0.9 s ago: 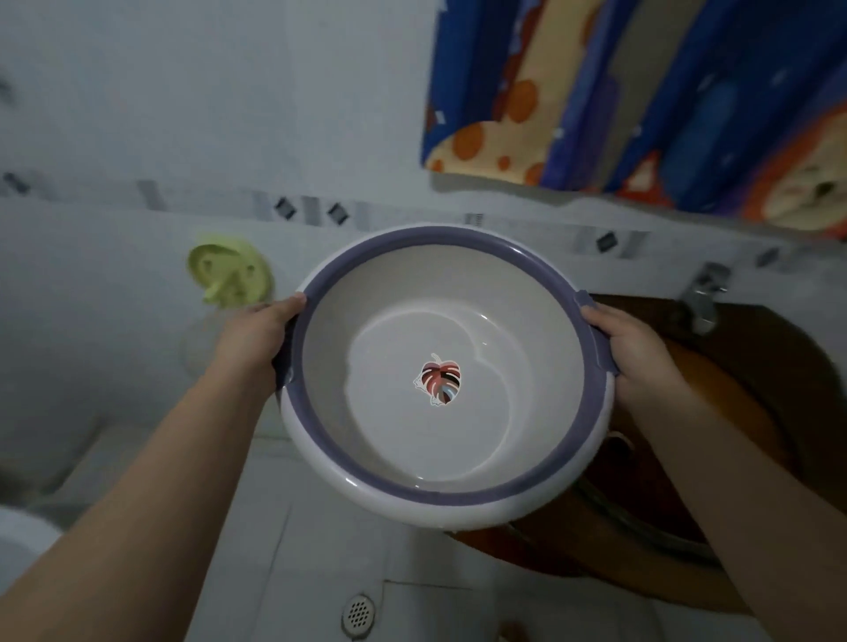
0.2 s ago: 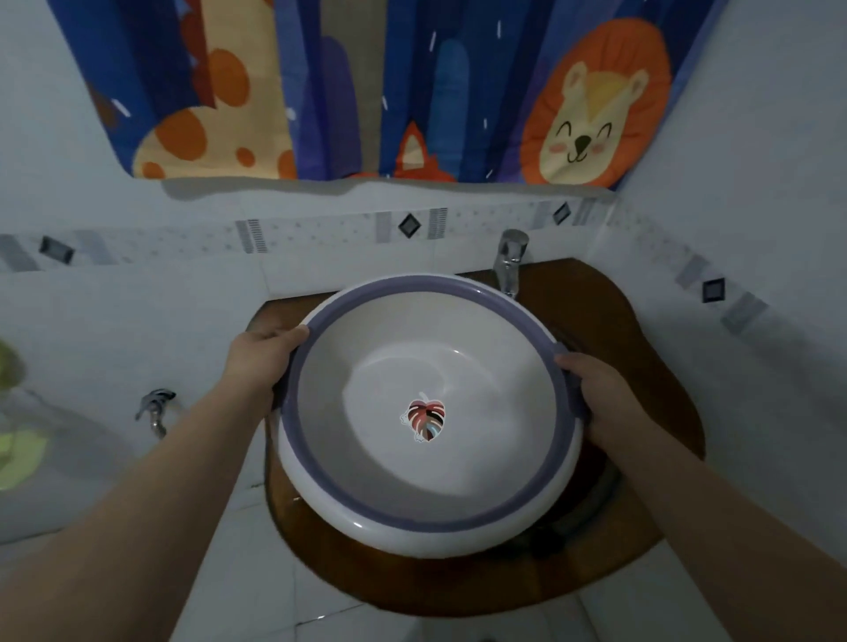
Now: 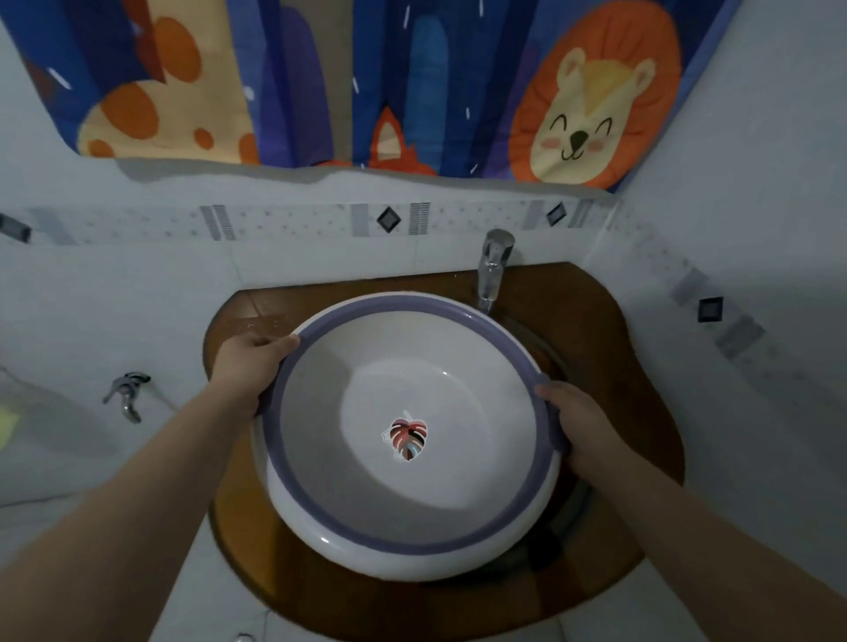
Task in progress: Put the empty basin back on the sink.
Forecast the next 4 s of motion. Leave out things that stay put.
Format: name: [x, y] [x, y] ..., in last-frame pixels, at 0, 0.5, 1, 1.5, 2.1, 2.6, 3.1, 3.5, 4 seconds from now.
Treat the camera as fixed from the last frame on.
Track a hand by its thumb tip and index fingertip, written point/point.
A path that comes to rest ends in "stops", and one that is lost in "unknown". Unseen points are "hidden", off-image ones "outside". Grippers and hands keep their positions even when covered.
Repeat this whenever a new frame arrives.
white plastic basin with purple rim: [409, 434] [430, 434] [443, 427] [442, 426] [442, 426] [447, 422] stops
left hand: [297, 332]/[299, 351] [343, 342]/[336, 348] [364, 346]/[363, 355] [367, 354]/[368, 335] [353, 376]/[349, 357] [343, 391]/[334, 401] [345, 389]/[336, 370] [335, 402]/[327, 374] [347, 388]/[328, 379]
right hand: [532, 382]/[522, 391] [544, 402]/[543, 414] [548, 434]/[547, 443] [535, 438]/[561, 413] [541, 422]/[560, 392] [546, 422]/[556, 428] [541, 417]/[551, 396] [538, 407]/[547, 377] [557, 386]/[565, 381]

